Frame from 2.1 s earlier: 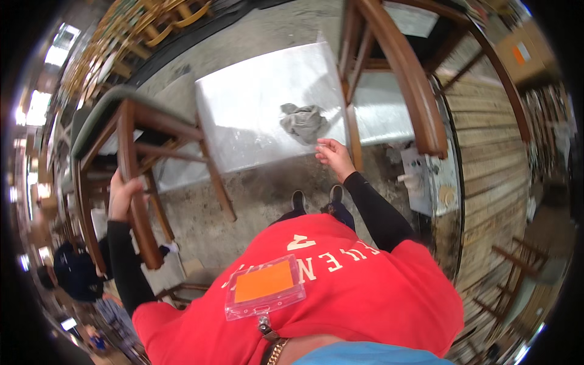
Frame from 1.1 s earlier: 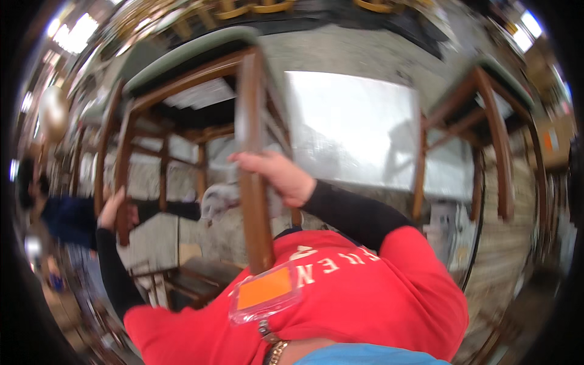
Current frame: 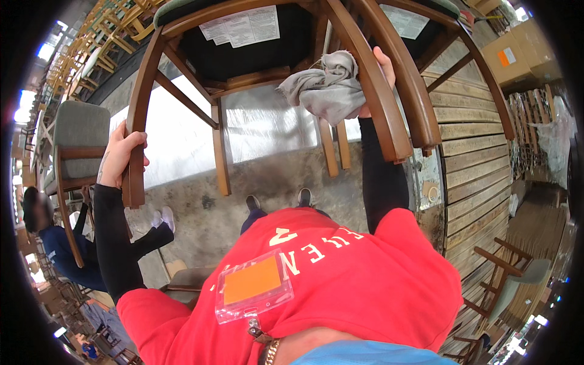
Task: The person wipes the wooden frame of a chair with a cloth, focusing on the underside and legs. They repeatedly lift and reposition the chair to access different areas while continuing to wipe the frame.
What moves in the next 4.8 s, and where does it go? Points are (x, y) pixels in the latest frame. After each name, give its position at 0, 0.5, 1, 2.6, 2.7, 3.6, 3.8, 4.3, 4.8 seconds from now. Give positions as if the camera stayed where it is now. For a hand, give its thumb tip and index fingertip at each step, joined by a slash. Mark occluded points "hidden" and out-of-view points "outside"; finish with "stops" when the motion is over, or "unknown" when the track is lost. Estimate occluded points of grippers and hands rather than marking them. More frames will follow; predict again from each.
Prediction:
wooden chair with green cushion: (260, 68) (248, 58) stops
gray cloth: (327, 89) (266, 45) (195, 12) (159, 89) (143, 122) (150, 107) (183, 58) (146, 178) outside
left hand: (142, 133)/(143, 127) (137, 133)/(153, 134) (169, 148)/(179, 135) (135, 160)/(114, 128) (133, 160)/(111, 127) (109, 147)/(83, 107) (86, 155)/(63, 125) (48, 189)/(50, 162) (154, 129)/(147, 99)
right hand: (379, 50)/(353, 43) (277, 24)/(288, 13) (151, 36)/(171, 34) (131, 118)/(142, 111) (131, 105)/(141, 100) (128, 121)/(129, 115) (141, 65)/(152, 61) (144, 232)/(142, 211) outside

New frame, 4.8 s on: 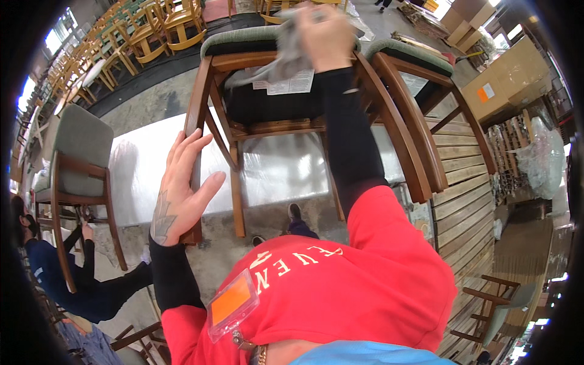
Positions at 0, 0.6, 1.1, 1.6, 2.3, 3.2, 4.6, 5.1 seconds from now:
gray cloth: (287, 50) (377, 107) (372, 85) (398, 148) (358, 77) (355, 96) (282, 66) (229, 100)
left hand: (217, 172)/(209, 137) (238, 180)/(225, 141) (237, 196)/(232, 150) (236, 189)/(229, 145) (233, 191)/(226, 148) (231, 199)/(212, 164) (246, 209)/(230, 167) (251, 207)/(230, 169)
right hand: (304, 10)/(315, 17) (387, 113)/(392, 82) (370, 85)/(383, 59) (407, 159)/(418, 133) (366, 47)/(372, 37) (343, 97)/(357, 96) (249, 76)/(264, 55) (225, 117)/(215, 111)

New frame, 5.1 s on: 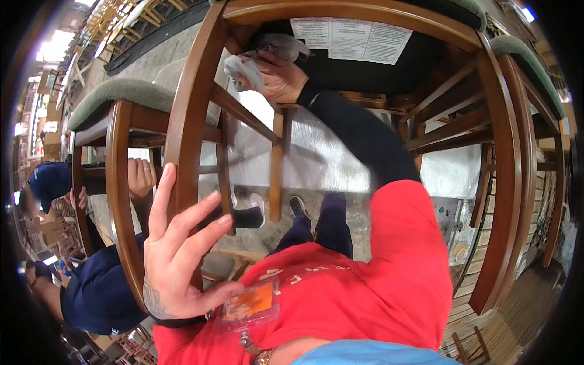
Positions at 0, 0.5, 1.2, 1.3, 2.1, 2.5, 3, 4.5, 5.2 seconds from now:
gray cloth: (257, 62) (291, 88) (286, 92) (289, 92) (296, 92) (296, 99) (382, 99) (392, 118) (398, 97)
left hand: (250, 280)/(223, 222) (247, 276)/(226, 219) (250, 303)/(218, 227) (251, 299)/(220, 224) (254, 295)/(225, 217) (255, 299)/(221, 216) (256, 297)/(226, 211) (247, 287)/(215, 208) (252, 287)/(216, 209)
right hand: (251, 86)/(236, 79) (267, 112)/(262, 104) (278, 115)/(269, 114) (291, 115)/(284, 113) (289, 126)/(291, 122) (295, 125)/(295, 119) (378, 128)/(375, 124) (397, 115)/(399, 116) (392, 110)/(396, 88)

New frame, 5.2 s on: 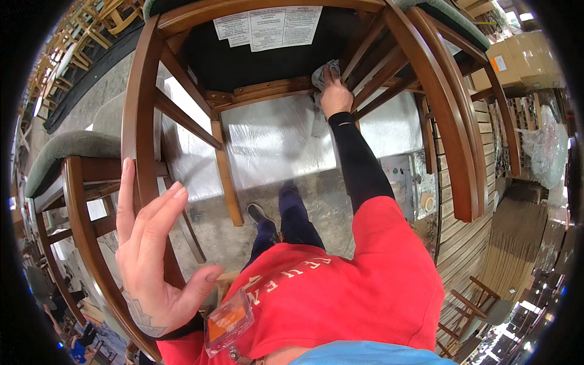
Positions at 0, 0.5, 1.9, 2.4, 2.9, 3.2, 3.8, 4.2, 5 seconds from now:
gray cloth: (326, 77) (316, 79) (303, 81) (225, 101) (228, 102) (288, 97) (297, 90) (206, 99) (220, 98)
left hand: (237, 265)/(179, 196) (225, 260)/(171, 193) (237, 262)/(181, 198) (222, 258)/(173, 199) (233, 268)/(181, 201) (241, 275)/(187, 208) (242, 276)/(187, 205) (235, 269)/(182, 205) (238, 265)/(185, 203)
right hand: (322, 89)/(322, 69) (301, 87)/(328, 73) (290, 88)/(311, 71) (233, 112)/(230, 102) (227, 114)/(229, 97) (294, 104)/(293, 87) (284, 101)/(291, 90) (205, 110)/(209, 91) (218, 111)/(218, 94)

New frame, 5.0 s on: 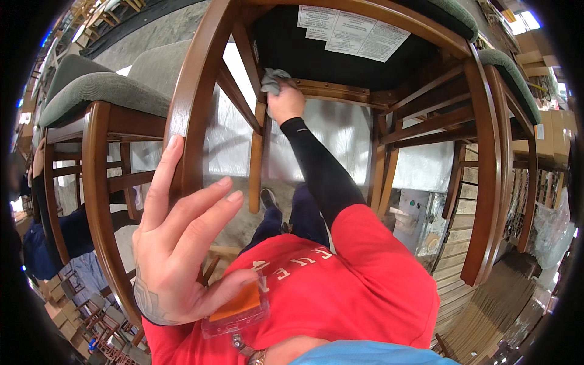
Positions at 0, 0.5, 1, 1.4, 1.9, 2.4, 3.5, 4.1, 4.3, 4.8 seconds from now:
gray cloth: (275, 81) (271, 90) (264, 89) (273, 57) (253, 25) (272, 30) (397, 51) (284, 54) (301, 44) (307, 43)
left hand: (274, 283)/(229, 201) (274, 285)/(227, 202) (274, 280)/(229, 198) (266, 264)/(226, 191) (266, 259)/(227, 188) (261, 254)/(232, 194) (235, 245)/(229, 195) (243, 246)/(234, 196) (226, 242)/(220, 194) (231, 241)/(232, 188)
right hand: (269, 93)/(273, 76) (273, 103)/(267, 94) (272, 100)/(267, 91) (273, 62)/(286, 36) (251, 40)/(254, 17) (269, 21)/(261, 23) (413, 43)/(404, 29) (304, 38)/(292, 31) (332, 13)/(312, 6) (335, 11)/(322, 5)

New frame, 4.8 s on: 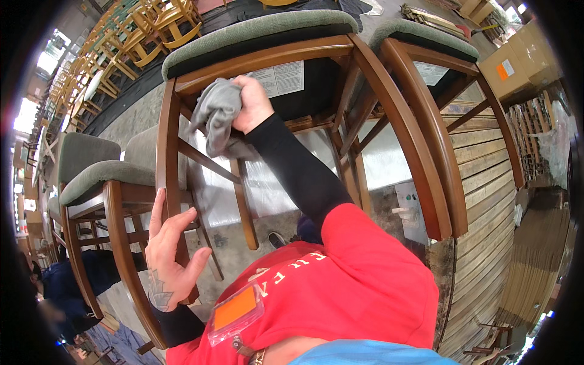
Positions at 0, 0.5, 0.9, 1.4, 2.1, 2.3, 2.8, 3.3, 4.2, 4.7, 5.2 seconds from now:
gray cloth: (217, 114) (327, 89) (322, 83) (308, 123) (281, 163) (272, 170) (272, 170) (272, 170) (272, 170) hidden hidden
wooden chair with green cushion: (429, 87) (429, 87) (429, 87) (429, 87) (429, 87) (429, 87) (434, 110) (436, 108) (417, 95) (404, 96) (434, 107)
left hand: (203, 252)/(192, 217) (203, 253)/(189, 220) (204, 253)/(190, 222) (209, 257)/(190, 223) (199, 246)/(188, 211) (189, 231)/(180, 201) (308, 293)/(317, 266) (389, 249)/(388, 236) (345, 99)/(342, 106) (349, 84)/(350, 88) (363, 89)/(360, 92)
right hand: (232, 77)/(221, 79) (347, 76)/(342, 64) (344, 69)/(331, 60) (293, 127)/(302, 107) (266, 171)/(278, 147) (254, 211)/(247, 190) (458, 166)/(434, 146) (486, 206)/(474, 164) (505, 209)/(488, 176) (466, 67)/(450, 73) (504, 90)/(494, 95)

